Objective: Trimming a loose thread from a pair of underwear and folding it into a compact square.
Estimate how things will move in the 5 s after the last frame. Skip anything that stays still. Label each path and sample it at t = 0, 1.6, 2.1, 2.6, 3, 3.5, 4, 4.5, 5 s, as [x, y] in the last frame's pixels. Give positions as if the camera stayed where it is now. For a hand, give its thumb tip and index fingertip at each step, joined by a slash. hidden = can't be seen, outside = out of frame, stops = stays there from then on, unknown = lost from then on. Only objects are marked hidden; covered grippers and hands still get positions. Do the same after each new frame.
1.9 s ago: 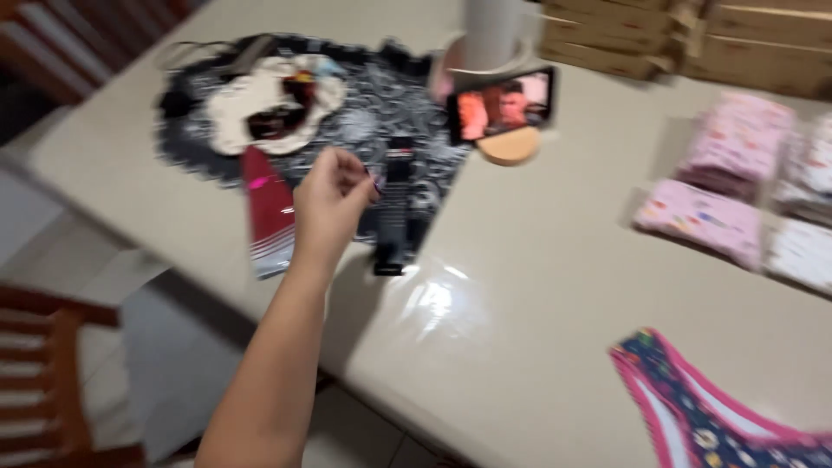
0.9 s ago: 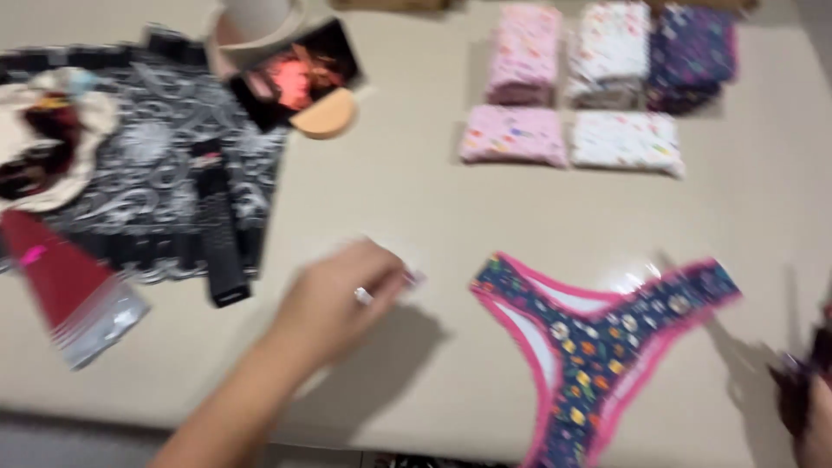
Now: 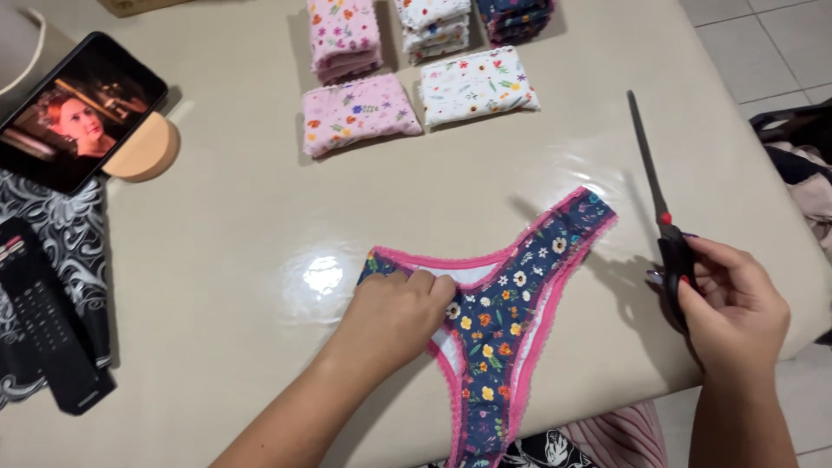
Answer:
navy floral underwear with pink trim: [491, 325] [491, 325] [491, 325] [491, 325] [492, 300] [487, 298] [514, 268] [462, 265] [458, 239]
scissors with red and black handles: [670, 234] [85, 416] outside [19, 454] outside stops
left hand: [418, 300]/[426, 303] [82, 426]/[99, 422] outside outside [402, 406]/[395, 376] [498, 435]/[511, 407] [347, 450]/[359, 427] [225, 359]/[213, 351] [81, 329]/[36, 319]

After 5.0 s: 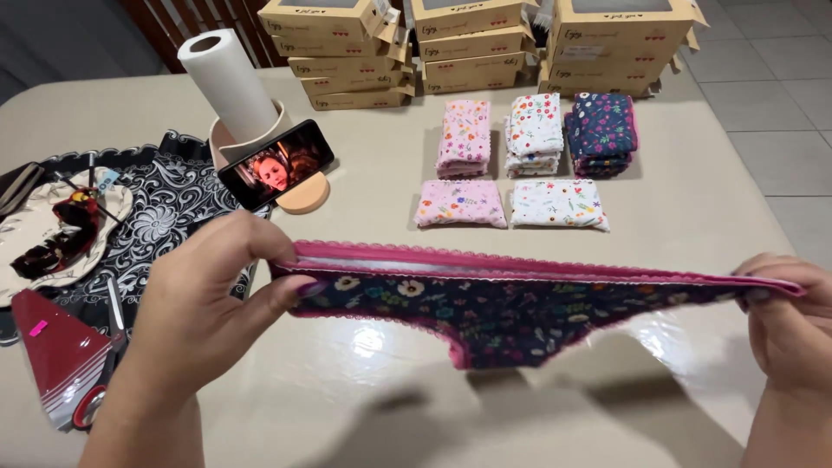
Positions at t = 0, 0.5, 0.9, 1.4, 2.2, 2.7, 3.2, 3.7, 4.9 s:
navy floral underwear with pink trim: [514, 306] [504, 248] [475, 339] [462, 369] [488, 334] [483, 345] [485, 335] [478, 318] [470, 315]
left hand: [308, 279]/[290, 268] [319, 220]/[324, 214] [346, 371]/[361, 367] [357, 430]/[355, 397] [505, 401]/[512, 363] [466, 374]/[456, 360] [455, 351]/[457, 354] [493, 384]/[503, 361] [469, 354]/[473, 341]
right hand: [751, 285]/[754, 285] [735, 284]/[742, 281] [655, 377]/[633, 377] [666, 415]/[638, 413] [649, 421]/[629, 420] [637, 406]/[630, 411] [638, 383]/[632, 396] [645, 380]/[640, 391] [520, 348]/[497, 317]

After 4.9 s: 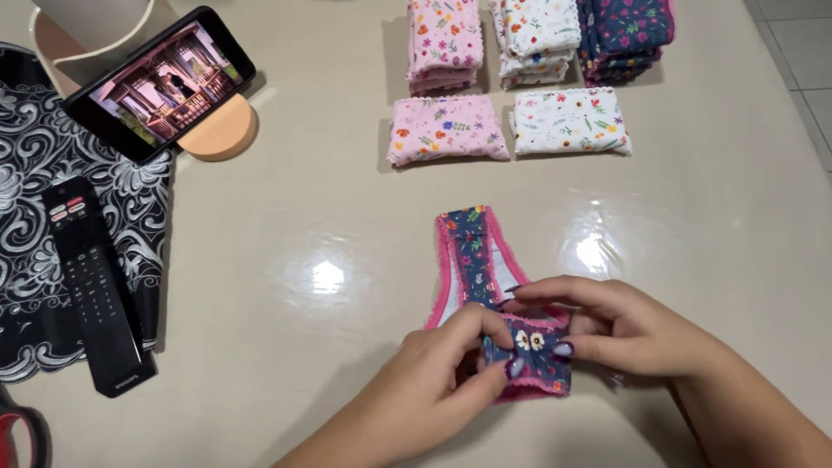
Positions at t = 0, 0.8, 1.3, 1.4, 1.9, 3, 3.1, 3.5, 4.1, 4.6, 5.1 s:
navy floral underwear with pink trim: [501, 319] [495, 323] [488, 315] [484, 316] [484, 319] [495, 323] [493, 323] [494, 330] [503, 338] [502, 338] [499, 326]
left hand: [502, 369]/[503, 349] [457, 386]/[454, 378] [554, 426]/[539, 370] [538, 412]/[536, 374] [523, 407]/[533, 379] [537, 402]/[542, 390] [534, 401]/[539, 391] [546, 398]/[543, 387] [568, 420]/[570, 403] [564, 413]/[566, 405] [570, 407]/[578, 393]
right hand: [558, 342]/[518, 298] [534, 340]/[531, 327] [550, 319]/[534, 305] [567, 297]/[552, 288] [519, 289]/[514, 286] [504, 220]/[503, 213] [515, 229]/[511, 223] [516, 295]/[503, 289] [502, 296]/[512, 262] [510, 273]/[491, 263] [519, 272]/[515, 261]

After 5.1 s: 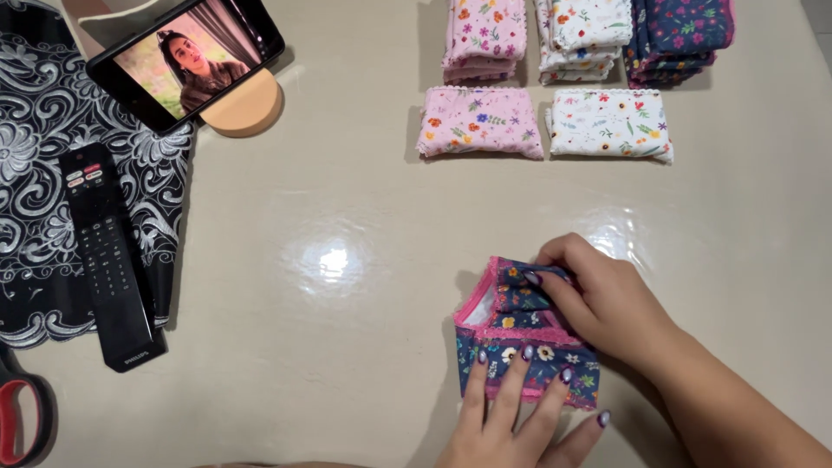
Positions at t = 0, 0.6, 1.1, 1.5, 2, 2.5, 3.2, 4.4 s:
navy floral underwear with pink trim: [523, 333] [522, 346] [524, 352] [522, 343] [525, 346] [532, 352] [536, 349] [524, 313]
left hand: [593, 425]/[607, 413] [581, 431]/[594, 402] [563, 432]/[579, 410] [563, 430]/[589, 414] [561, 434]/[586, 417] [564, 431]/[565, 433] [544, 392]/[532, 398] [499, 292]/[497, 283]
right hand: [547, 278]/[542, 266] [552, 321]/[539, 305] [552, 370]/[541, 360] [556, 376]/[535, 358] [553, 390]/[539, 375] [566, 414]/[575, 406] [577, 407]/[579, 412] [571, 295]/[566, 268]

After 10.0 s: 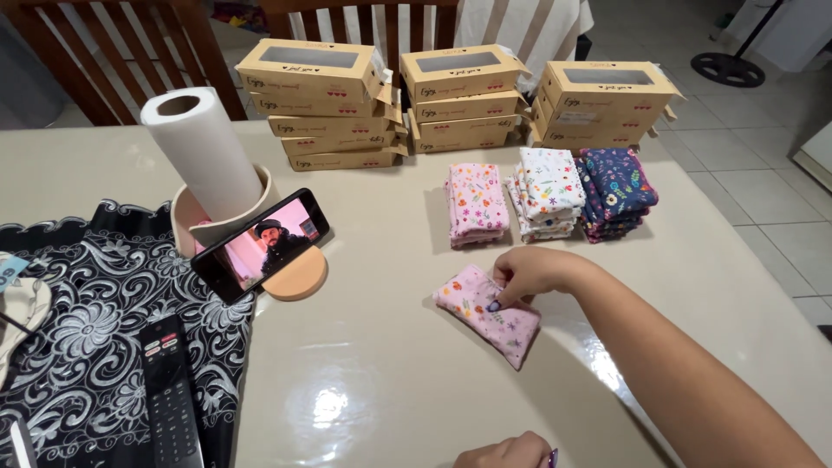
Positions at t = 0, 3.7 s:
folded pink floral underwear: [487, 313] [480, 191]

